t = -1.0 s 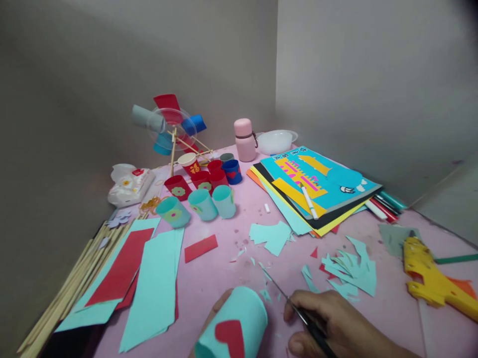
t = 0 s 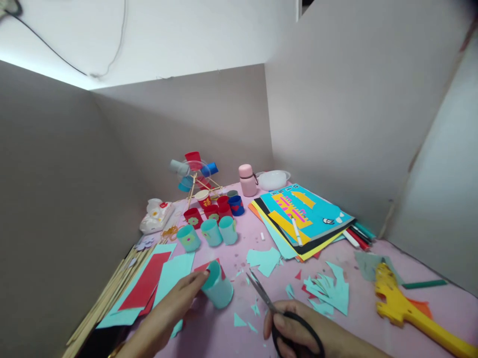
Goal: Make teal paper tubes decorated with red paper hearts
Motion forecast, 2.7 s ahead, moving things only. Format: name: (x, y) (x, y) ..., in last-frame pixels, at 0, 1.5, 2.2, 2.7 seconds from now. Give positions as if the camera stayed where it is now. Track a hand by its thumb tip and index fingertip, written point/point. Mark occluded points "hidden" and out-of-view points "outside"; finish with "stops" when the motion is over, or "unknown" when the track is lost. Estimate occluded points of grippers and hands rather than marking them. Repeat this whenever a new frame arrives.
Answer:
teal paper tube with red heart: (217, 285) (218, 291) (227, 307) (226, 311)
black-handled scissors: (276, 315) (296, 309) (281, 283) (308, 230)
left hand: (208, 265)/(212, 271) (211, 303)/(216, 285) (215, 318)/(223, 316) (215, 321)/(223, 310)
right hand: (274, 318)/(266, 340) (306, 315)/(290, 338) (269, 303)/(267, 279) (302, 224)/(302, 217)

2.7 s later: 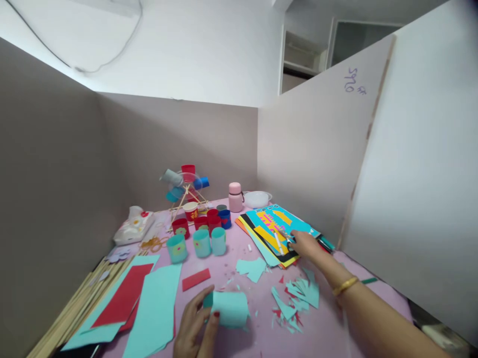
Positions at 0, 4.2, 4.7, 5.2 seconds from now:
right hand: (286, 236)/(286, 231) (245, 287)/(229, 299) (247, 306)/(238, 292) (243, 320)/(237, 293)

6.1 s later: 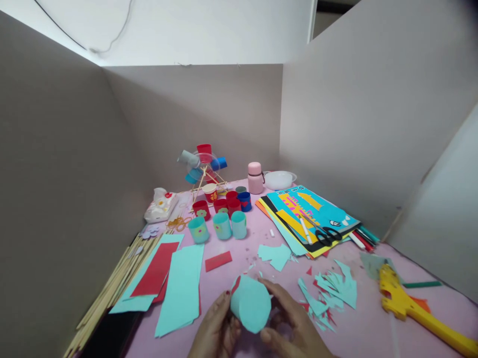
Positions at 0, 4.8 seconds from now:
teal paper tube with red heart: (250, 302) (261, 221)
right hand: (264, 339)/(258, 284) (275, 268)/(269, 259)

